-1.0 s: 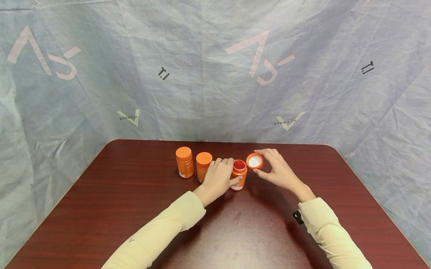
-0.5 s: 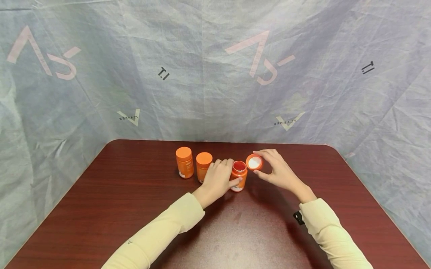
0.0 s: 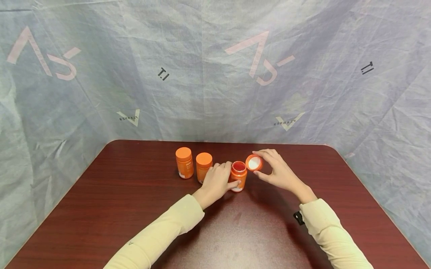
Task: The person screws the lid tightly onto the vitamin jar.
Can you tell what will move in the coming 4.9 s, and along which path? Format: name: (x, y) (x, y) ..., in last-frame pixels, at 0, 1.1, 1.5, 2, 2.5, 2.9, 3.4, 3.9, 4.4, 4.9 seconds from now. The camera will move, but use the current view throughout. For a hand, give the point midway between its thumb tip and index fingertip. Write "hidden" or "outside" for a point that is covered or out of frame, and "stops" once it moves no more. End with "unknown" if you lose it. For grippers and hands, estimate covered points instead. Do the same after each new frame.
orange jar lid: (254, 163) (253, 163) (252, 162) (251, 161) (249, 162) (247, 162) (244, 163) (242, 163) stops
right hand: (254, 164) (254, 163) (253, 163) (252, 163) (250, 162) (248, 163) (246, 165) (243, 167) (242, 168) (242, 170)

